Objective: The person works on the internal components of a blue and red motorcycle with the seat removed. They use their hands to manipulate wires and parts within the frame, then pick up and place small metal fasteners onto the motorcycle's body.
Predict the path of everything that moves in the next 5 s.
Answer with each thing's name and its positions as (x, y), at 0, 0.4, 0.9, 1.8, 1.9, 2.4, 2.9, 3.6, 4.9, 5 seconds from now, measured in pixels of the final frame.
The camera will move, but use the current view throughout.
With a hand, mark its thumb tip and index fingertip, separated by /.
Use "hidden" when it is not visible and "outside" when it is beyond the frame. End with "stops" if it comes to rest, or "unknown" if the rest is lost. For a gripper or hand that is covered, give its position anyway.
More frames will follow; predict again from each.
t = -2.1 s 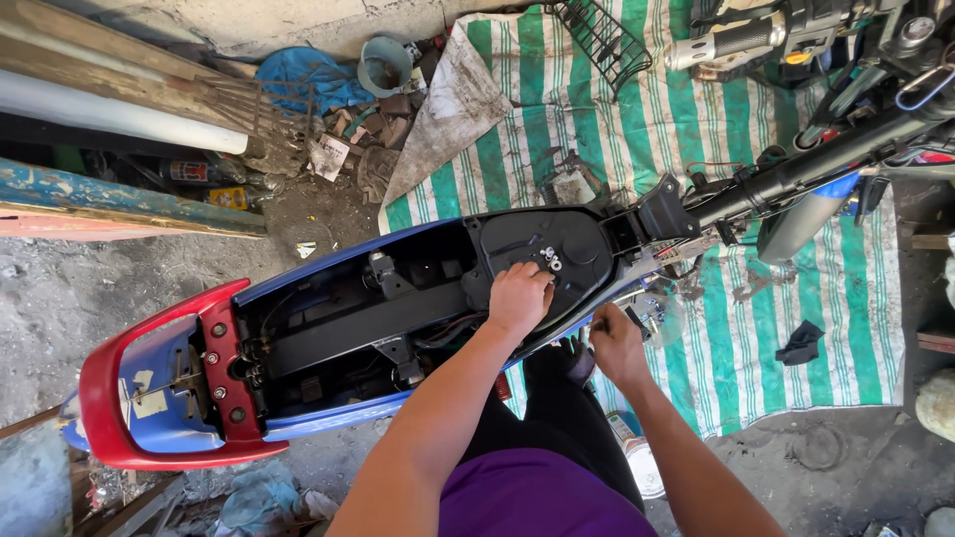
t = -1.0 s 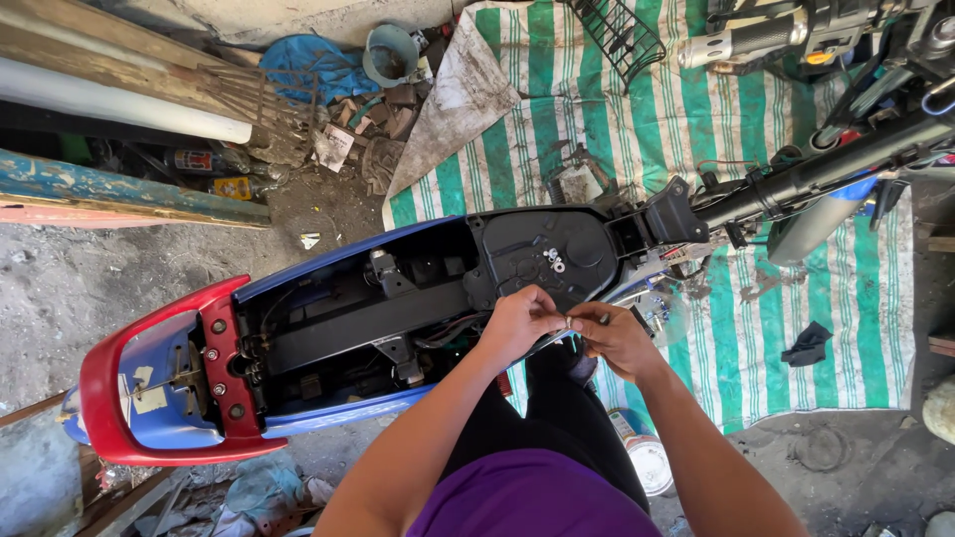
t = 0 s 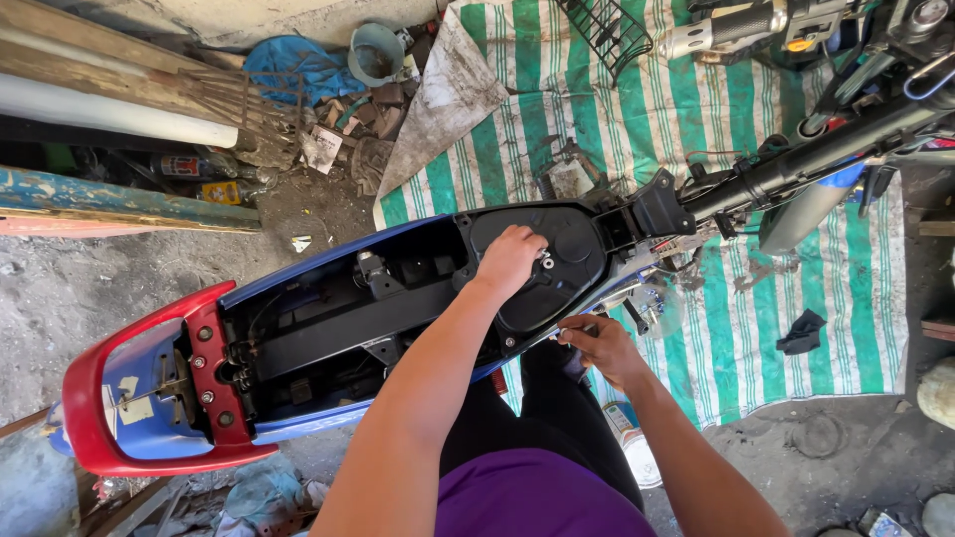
small silver bolt with washer: (558, 334) (560, 334) (560, 331) (559, 334) (559, 333) (545, 333) (460, 229) hidden hidden hidden
left hand: (544, 252)/(542, 250) (545, 281)/(545, 274) (551, 287)/(546, 271) (537, 255)/(530, 251) (538, 255)/(534, 253) (454, 249)/(458, 239) (436, 242)/(436, 238) (468, 228)/(469, 223) (472, 234)/(471, 235) (472, 235)/(471, 236)
right hand: (562, 334)/(561, 322) (562, 331)/(562, 320) (561, 329)/(559, 319) (564, 335)/(560, 324) (562, 334)/(560, 324) (549, 333)/(544, 323) (458, 236)/(453, 228) (442, 224)/(451, 235) stops

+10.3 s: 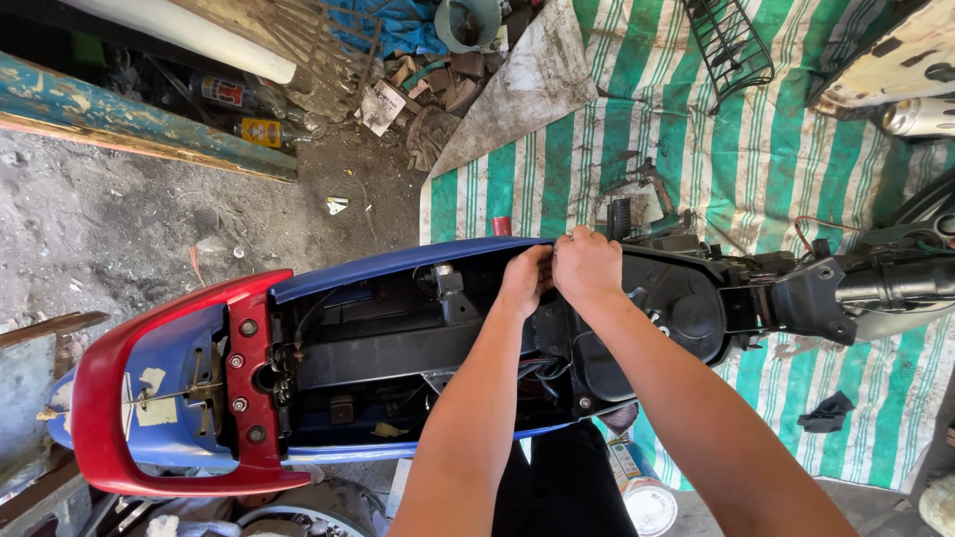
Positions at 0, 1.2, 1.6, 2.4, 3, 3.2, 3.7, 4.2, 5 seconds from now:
right hand: (560, 252)/(566, 251) (587, 242)/(566, 238) (577, 241)/(568, 237) (569, 251)/(574, 249) (568, 252)/(556, 249) (559, 255)/(555, 247) (566, 250)/(562, 243) (564, 243)/(570, 231) (580, 245)/(559, 232)

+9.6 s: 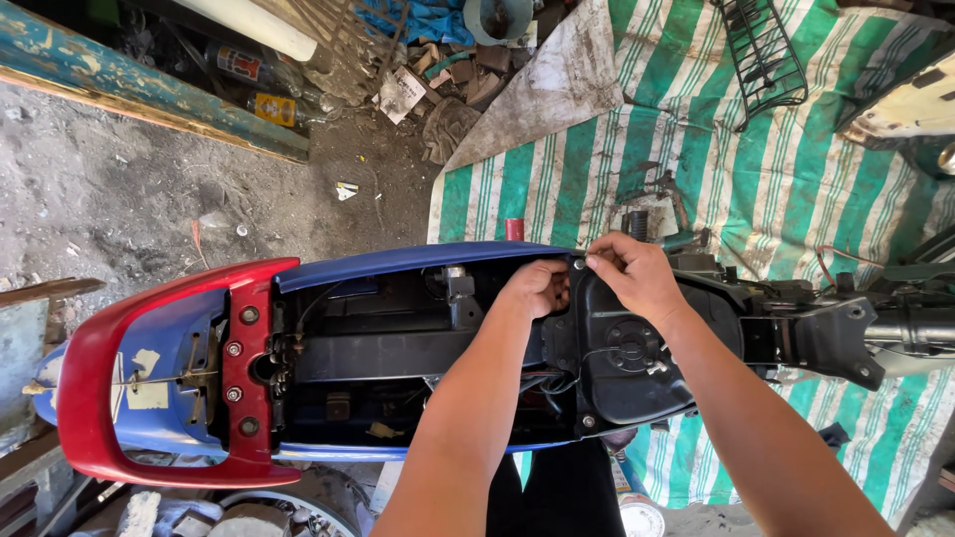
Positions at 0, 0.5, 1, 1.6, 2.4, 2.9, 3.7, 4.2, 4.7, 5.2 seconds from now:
left hand: (573, 266)/(570, 267) (573, 265)/(569, 266) (571, 266)/(568, 266) (571, 266)/(567, 266) (574, 266)/(570, 265) (584, 338)/(576, 245) (578, 345)/(561, 253) stops
right hand: (592, 262)/(587, 253) (587, 264)/(582, 255) (604, 268)/(579, 254) (577, 266)/(584, 262) (593, 246)/(593, 253) (597, 246)/(596, 239) (602, 258)/(594, 242) (598, 260)/(610, 257) (601, 269)/(609, 263) (582, 265)/(597, 280)

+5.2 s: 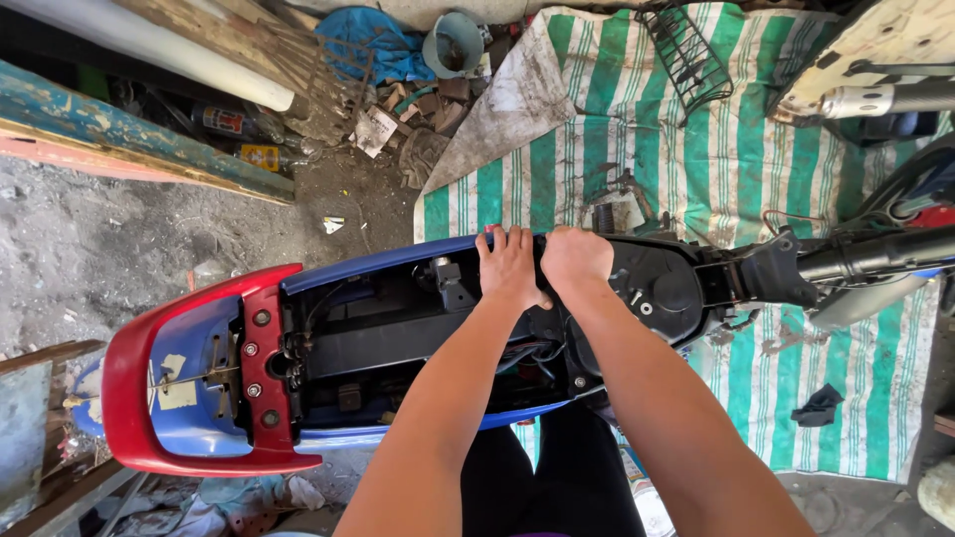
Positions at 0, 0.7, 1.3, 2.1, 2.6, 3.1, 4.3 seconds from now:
short silver bolt: (629, 321) (629, 321) (629, 321) (629, 321) (629, 321) hidden (619, 417)
small dark metal hand tool: hidden hidden (746, 409) (616, 402) (624, 415) (698, 480) (699, 493)
left hand: (550, 308)/(523, 234) (548, 305)/(525, 234) (514, 256)/(509, 231) (563, 412)/(554, 406) (574, 411)/(556, 394) (630, 334)/(653, 317) (618, 419)/(624, 414)
right hand: (546, 239)/(562, 251) (548, 241)/(554, 261) (716, 395)/(711, 409) (592, 392)/(594, 397) (600, 414)/(603, 414) (687, 487)/(680, 482) (690, 491)/(677, 492)

